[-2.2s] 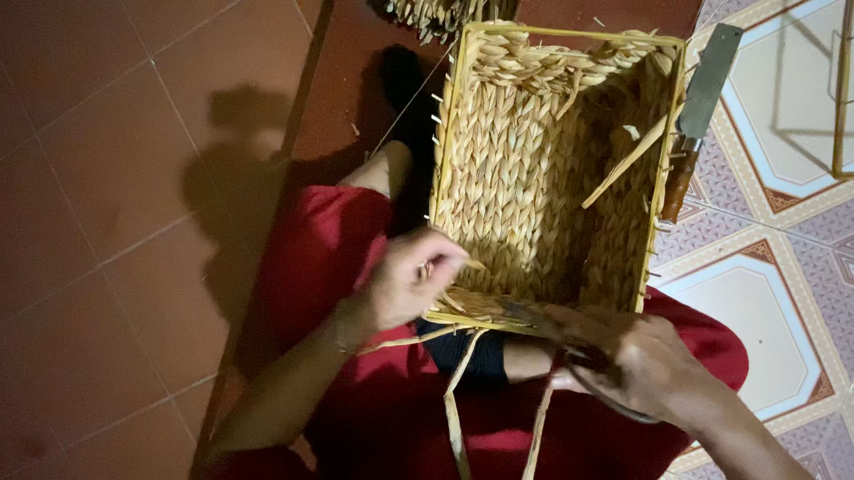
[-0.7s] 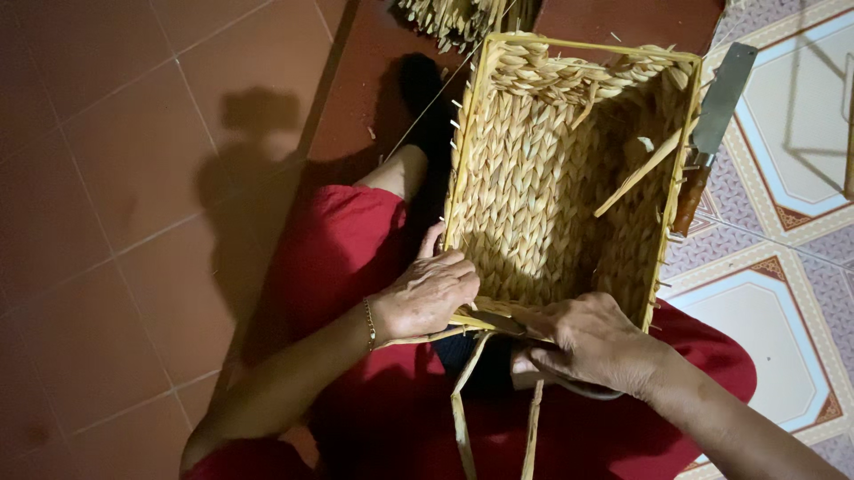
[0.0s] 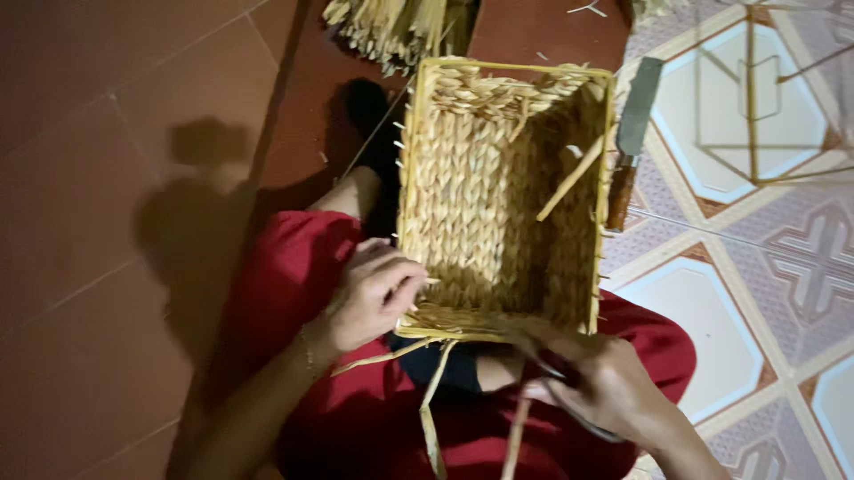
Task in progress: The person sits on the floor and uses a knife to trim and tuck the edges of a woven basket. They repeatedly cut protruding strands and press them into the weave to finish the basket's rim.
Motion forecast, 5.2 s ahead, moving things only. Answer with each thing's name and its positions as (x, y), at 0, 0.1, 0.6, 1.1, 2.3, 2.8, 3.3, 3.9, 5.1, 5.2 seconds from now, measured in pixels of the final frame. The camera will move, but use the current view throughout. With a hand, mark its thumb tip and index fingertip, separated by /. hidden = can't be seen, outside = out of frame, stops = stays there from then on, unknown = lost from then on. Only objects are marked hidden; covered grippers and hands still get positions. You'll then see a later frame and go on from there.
rectangular woven basket: (504, 200) (504, 200) (501, 187) (507, 187) (518, 196) (475, 182) (491, 188) stops
large dark metal scissors: (554, 367) (618, 360) (636, 352) (633, 340) (556, 327) (547, 326) (559, 325) (559, 324) (553, 322) (548, 322)
thick dried straw strand: (571, 179) (571, 179) (571, 179) (571, 179) (571, 179) (542, 251) (561, 265) (561, 268) (536, 234) (536, 235)
left hand: (418, 278)/(419, 278) (406, 258)/(408, 252) (405, 215)/(397, 189) (420, 204)/(419, 157) (488, 171)/(492, 111) (538, 258)/(532, 246) (548, 271)/(543, 262) (546, 274)/(540, 271) (545, 242)/(525, 251) (544, 242)/(522, 248)
right hand: (543, 391)/(535, 342) (602, 362)/(600, 322) (648, 354)/(616, 363) (652, 342)/(601, 329) (580, 319)/(528, 310) (570, 316)/(524, 307) (597, 314)/(535, 304) (589, 311)/(533, 305) (584, 312)/(524, 309) (579, 307)/(519, 310)

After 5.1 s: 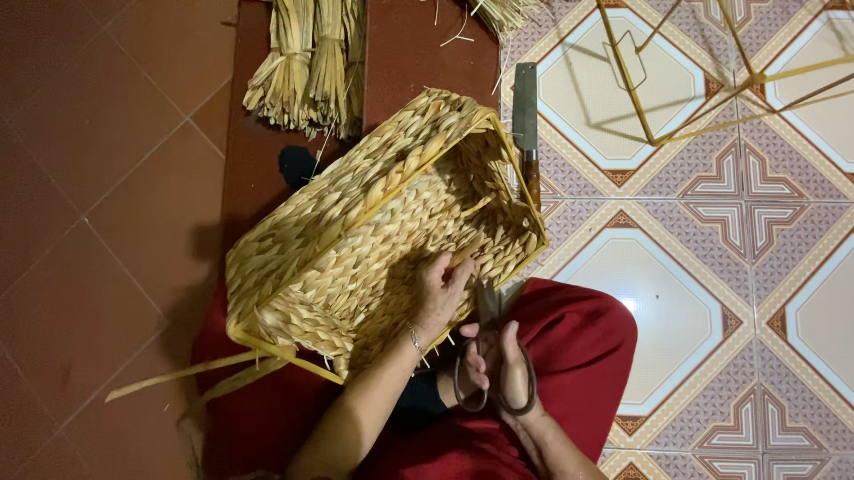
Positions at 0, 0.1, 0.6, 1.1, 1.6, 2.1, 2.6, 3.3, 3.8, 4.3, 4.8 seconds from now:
large dark metal scissors: (492, 339) (487, 340) (482, 330) (482, 329) (486, 329) (479, 334) (480, 335) (491, 327) (492, 324) (486, 326) (479, 293)
thick dried straw strand: (463, 257) (462, 259) (462, 258) (443, 244) (357, 275) (416, 288) (410, 280) (419, 280) (434, 285) (434, 254) (425, 254)
left hand: (469, 264)/(455, 276) (468, 264)/(451, 275) (470, 265)/(457, 273) (452, 257)/(453, 267) (368, 284)/(379, 275) (410, 299)/(400, 291) (404, 294)/(399, 292) (408, 299)/(404, 303) (402, 301)/(407, 306) (436, 265)/(426, 268) (427, 269)/(421, 274)
right hand: (517, 321)/(465, 333) (512, 318)/(460, 335) (509, 305)/(458, 321) (504, 308)/(459, 324) (506, 310)/(462, 326) (497, 313)/(455, 330) (496, 315)/(453, 330) (478, 324)/(479, 318) (480, 322)/(485, 333) (474, 322)/(483, 331) (468, 322)/(464, 264)

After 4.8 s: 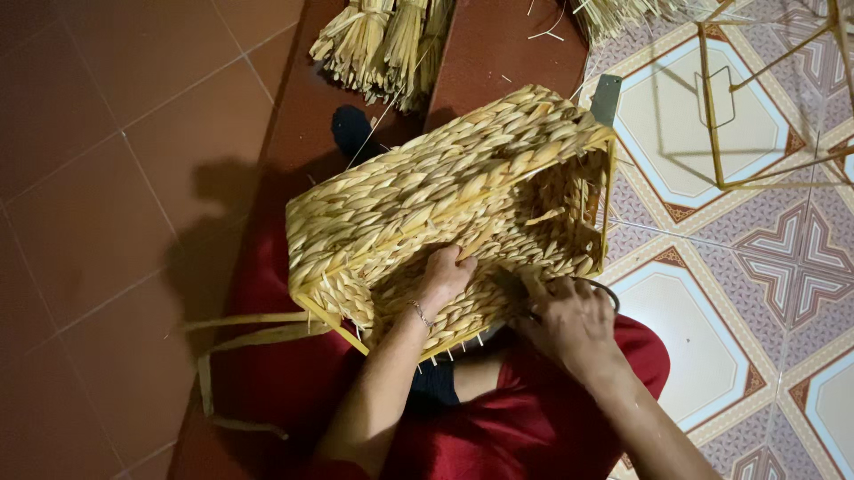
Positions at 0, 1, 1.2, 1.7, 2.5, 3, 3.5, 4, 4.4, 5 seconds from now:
large dark metal scissors: (534, 296) (513, 289) (515, 301) (577, 303) (648, 317) (641, 285) (634, 278) (632, 282) (615, 263) (608, 245)
thick dried straw strand: (474, 245) (471, 240) (455, 225) (512, 217) (585, 216) (573, 210) (572, 211) (532, 198) (519, 189) (521, 195)
left hand: (474, 261)/(465, 264) (467, 259)/(466, 260) (466, 241)/(464, 247) (523, 243)/(526, 245) (593, 237)/(585, 242) (589, 234)/(584, 237) (589, 235)/(585, 239) (547, 221)/(545, 235) (554, 208)/(547, 200) (550, 206)/(549, 213)
right hand: (516, 323)/(524, 264) (507, 296)/(516, 289) (502, 316)/(509, 287) (570, 298)/(568, 288) (651, 316)/(623, 307) (639, 282)/(623, 285) (635, 266)/(612, 277) (624, 288)/(618, 272) (606, 254)/(595, 284) (607, 220)/(584, 272)

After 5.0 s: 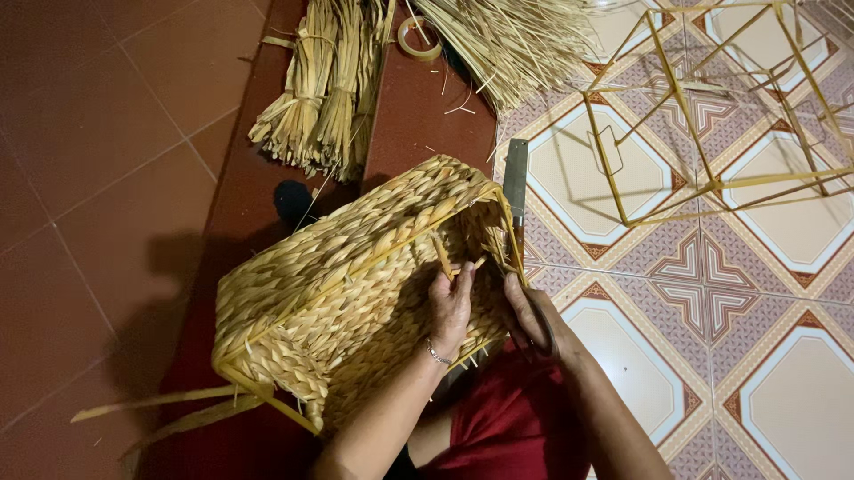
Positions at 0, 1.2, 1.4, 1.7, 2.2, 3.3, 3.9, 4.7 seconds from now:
large dark metal scissors: (520, 296) (520, 290) (518, 287) (515, 305) (524, 310) (529, 302) (524, 313) (511, 296)
thick dried straw strand: (443, 257) (440, 252) (439, 250) (432, 252) (465, 241) (456, 249) (417, 254) (443, 237)
left hand: (469, 265)/(470, 270) (463, 261)/(468, 270) (464, 262)/(468, 270) (460, 262)/(463, 262) (483, 252)/(482, 252) (476, 264)/(478, 264) (443, 255)/(448, 259) (459, 243)/(460, 239)
right hand: (514, 274)/(507, 323) (512, 271)/(500, 279) (507, 268)/(493, 277) (501, 288)/(494, 306) (524, 290)/(499, 321) (523, 280)/(517, 324) (509, 300)/(508, 313) (490, 280)/(488, 292)

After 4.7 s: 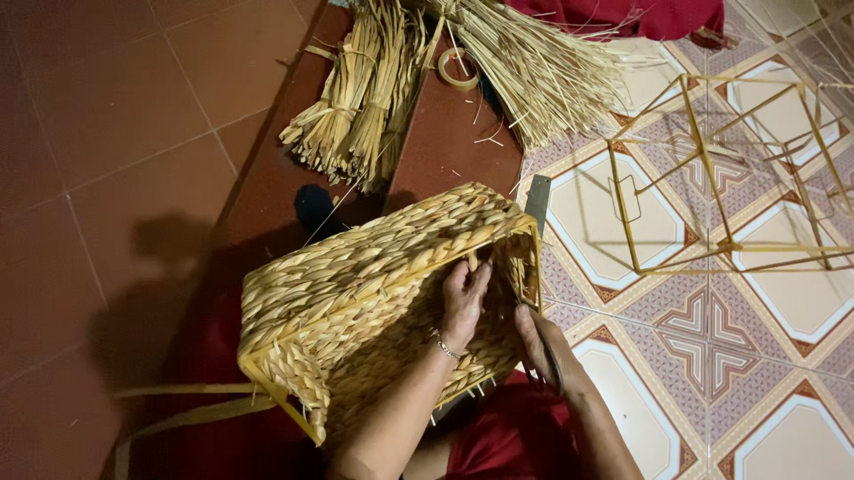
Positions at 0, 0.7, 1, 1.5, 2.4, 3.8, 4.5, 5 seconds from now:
large dark metal scissors: (536, 327) (509, 303) (507, 311) (554, 380) (569, 375) (564, 369) stops
thick dried straw strand: (472, 260) (467, 261) (462, 262) (430, 271) (489, 304) (489, 300) (492, 292) hidden
left hand: (487, 268)/(488, 265) (483, 265)/(481, 255) (473, 267)/(473, 257) (445, 280)/(444, 275) (504, 326)/(500, 327) (507, 330)/(498, 322) (501, 321)/(496, 322) (489, 372)/(482, 368)
right hand: (520, 308)/(512, 319) (499, 285)/(494, 299) (495, 293)/(495, 308) (541, 375)/(528, 363) (549, 358)/(543, 361) (544, 358)/(544, 368) stops

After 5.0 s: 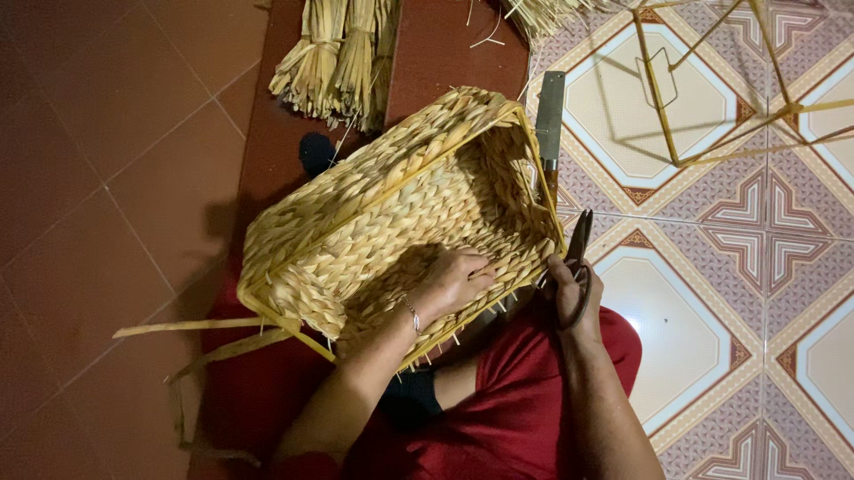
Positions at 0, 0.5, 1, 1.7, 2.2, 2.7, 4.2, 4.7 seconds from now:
rectangular woven basket: (403, 229) (405, 227) (413, 228) (428, 222) (430, 223) (420, 224) stops
large dark metal scissors: (575, 265) (577, 265) (576, 267) (582, 265) (572, 300) (439, 344) (473, 337) (471, 354)
left hand: (497, 277)/(490, 275) (464, 220)/(464, 228) (436, 296)/(426, 301) (373, 322)/(391, 315) (383, 339)/(388, 337) (373, 326)/(381, 322) (387, 327)/(391, 320) (403, 337)/(399, 338)
right hand: (553, 255)/(555, 271) (556, 254)/(556, 268) (557, 255)/(557, 272) (562, 256)/(562, 273) (555, 289)/(574, 266) (430, 356)/(416, 311) (470, 371)/(510, 354) (473, 382)/(453, 321)

